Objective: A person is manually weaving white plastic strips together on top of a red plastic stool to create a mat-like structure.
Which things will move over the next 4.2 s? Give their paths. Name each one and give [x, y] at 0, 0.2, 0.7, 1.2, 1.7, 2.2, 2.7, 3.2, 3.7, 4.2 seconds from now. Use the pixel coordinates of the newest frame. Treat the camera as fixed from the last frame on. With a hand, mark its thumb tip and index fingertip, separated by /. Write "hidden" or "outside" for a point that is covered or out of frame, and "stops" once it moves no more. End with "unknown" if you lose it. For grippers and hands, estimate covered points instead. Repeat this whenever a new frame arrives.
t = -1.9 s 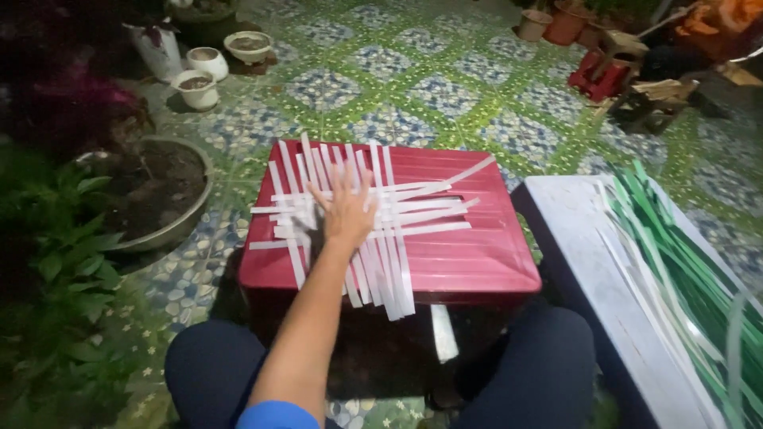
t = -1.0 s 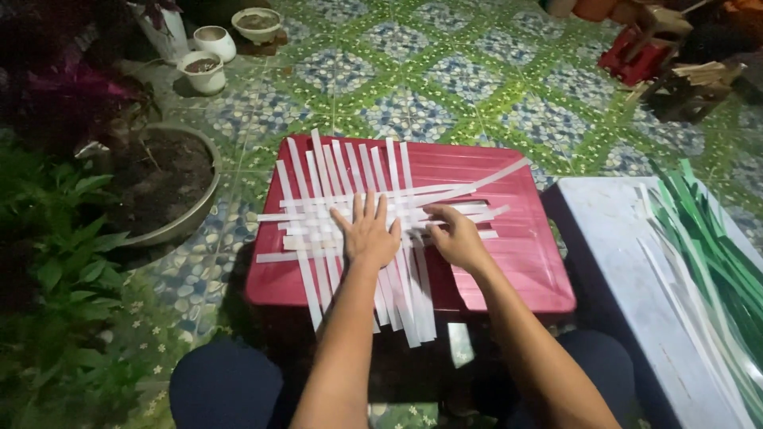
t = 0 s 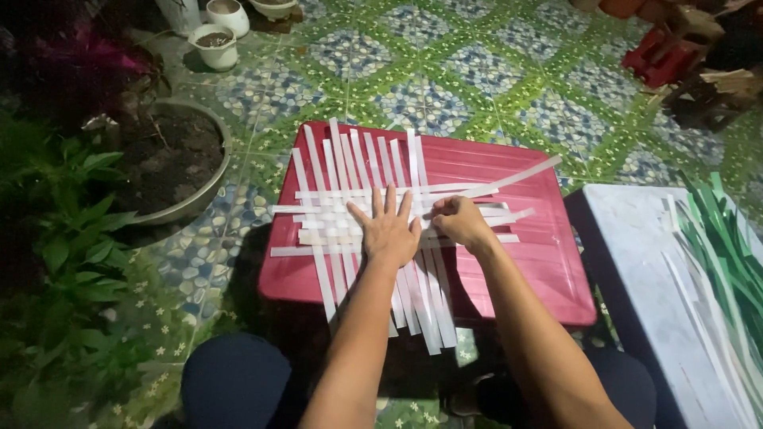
right hand: [431, 224]/[430, 210] [430, 226]/[432, 209] [431, 229]/[430, 203] [434, 239]/[425, 184] [432, 255]/[424, 185] [428, 256]/[420, 177] [430, 254]/[418, 182] [428, 251]/[418, 190] [432, 255]/[418, 179] [433, 253]/[417, 182]

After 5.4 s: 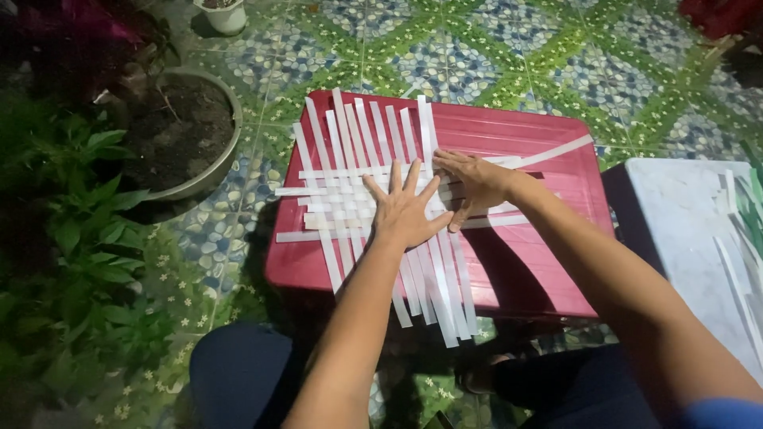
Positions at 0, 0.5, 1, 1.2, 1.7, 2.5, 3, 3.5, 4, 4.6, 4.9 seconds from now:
woven mat of white plastic strips: [377, 200] [378, 198] [388, 199] [388, 203] [393, 204] [388, 203] stops
long white plastic strip: hidden hidden hidden hidden outside [656, 298] [616, 284] [613, 282] [593, 292] [557, 301] [549, 294]
left hand: [453, 214]/[437, 178] [457, 214]/[441, 178] [463, 215]/[446, 173] [470, 215]/[452, 172] [469, 216]/[451, 178] stops
right hand: [450, 235]/[435, 160] [470, 224]/[468, 154] [710, 306]/outside [729, 346]/[759, 344] outside [610, 237]/[616, 224] [575, 214]/[571, 194] [582, 211]/[576, 195] [555, 224]/[548, 217] [514, 230]/[513, 208] [516, 231]/[511, 210]

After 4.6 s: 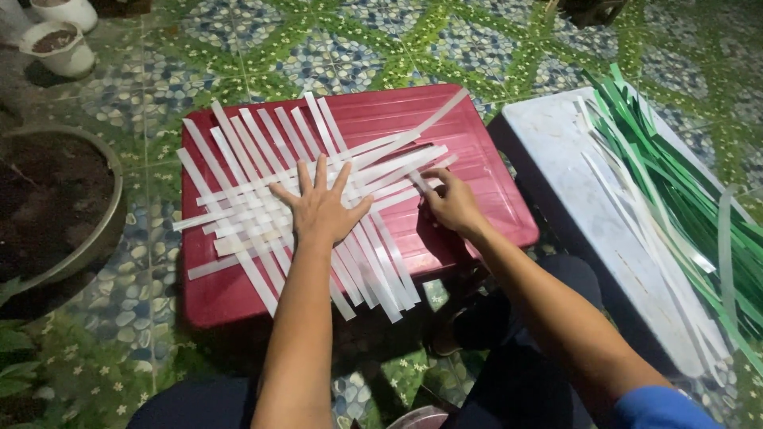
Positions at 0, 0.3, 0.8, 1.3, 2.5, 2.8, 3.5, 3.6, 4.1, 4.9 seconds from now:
long white plastic strip: [475, 247] [465, 243] [460, 243] [507, 258] [445, 270] [451, 260] [455, 254] [451, 254] [430, 256] [425, 255]
right hand: [421, 196]/[415, 177] [424, 197]/[415, 179] [417, 202]/[410, 183] [476, 211]/[469, 196] [399, 214]/[399, 207] [415, 209]/[417, 207] [428, 202]/[425, 205] [421, 202]/[420, 205] [404, 205]/[400, 193] [386, 200]/[389, 196]

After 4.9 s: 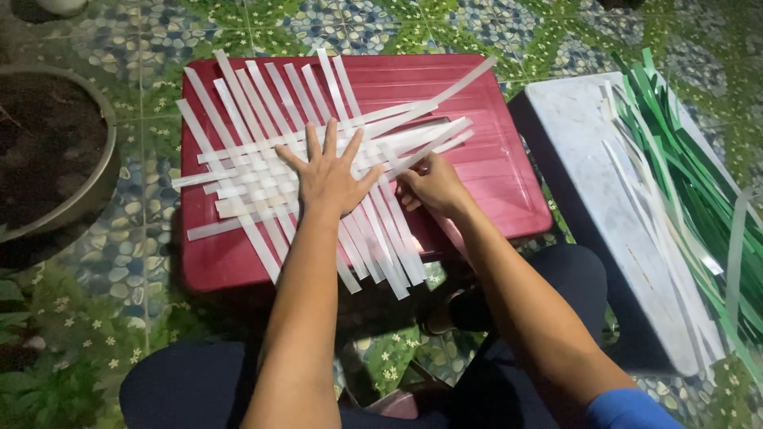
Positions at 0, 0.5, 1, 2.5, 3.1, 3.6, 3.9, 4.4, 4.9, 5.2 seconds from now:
long white plastic strip: [451, 234] [437, 239] [439, 236] [439, 236] [439, 236] [432, 223] [435, 219] [444, 218] [484, 201] [474, 206]
left hand: [380, 166]/[361, 133] [368, 170]/[388, 155] [365, 170]/[384, 152] [366, 168]/[384, 150] [365, 168]/[385, 150] [366, 169]/[383, 154] [365, 170]/[384, 152] [365, 170]/[384, 149] [362, 168]/[376, 141] [362, 170]/[375, 142]
right hand: [400, 173]/[402, 168] [420, 193]/[423, 186] [439, 134]/[464, 115] [428, 100]/[493, 86] [426, 106]/[461, 124] [390, 138]/[400, 131] [392, 147]/[400, 126] [385, 153]/[397, 126] [394, 152]/[404, 129] [396, 154]/[409, 132]

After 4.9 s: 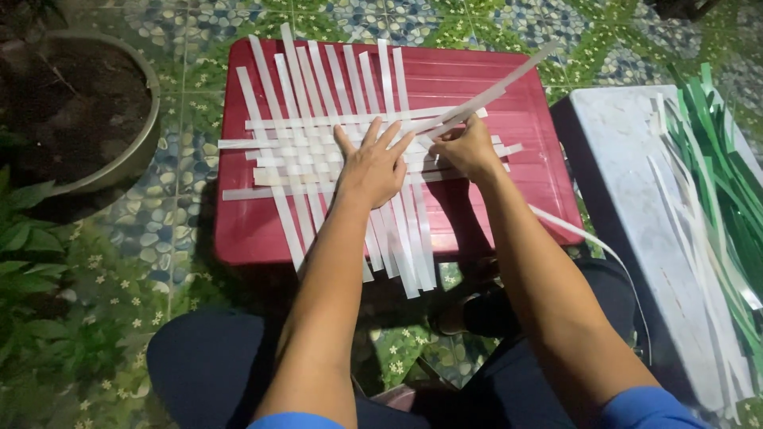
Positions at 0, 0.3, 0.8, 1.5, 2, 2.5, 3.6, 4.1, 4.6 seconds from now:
long white plastic strip: [525, 206] [511, 210] [525, 215] [525, 217] [534, 213] [541, 209] [456, 236] stops
right hand: [430, 147]/[442, 126] [432, 149]/[447, 128] [460, 143]/[454, 133] [459, 136]/[467, 119] [436, 130]/[460, 118] [452, 147]/[459, 136] [446, 228]/[447, 223] [472, 119]/[483, 111] [458, 110]/[474, 97]

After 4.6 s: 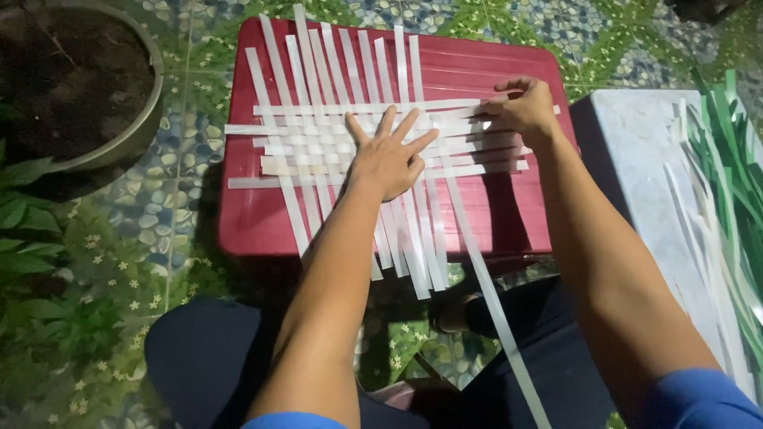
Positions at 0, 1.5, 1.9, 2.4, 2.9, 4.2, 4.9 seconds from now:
long white plastic strip: [469, 236] [504, 208] [505, 206] [534, 179] [535, 176] [511, 176] [459, 189]
right hand: [478, 104]/[496, 92] [432, 126]/[443, 101] [431, 127]/[439, 100] [432, 121]/[439, 98] [446, 125]/[448, 110] [521, 191]/[521, 180] [457, 177]/[467, 161]

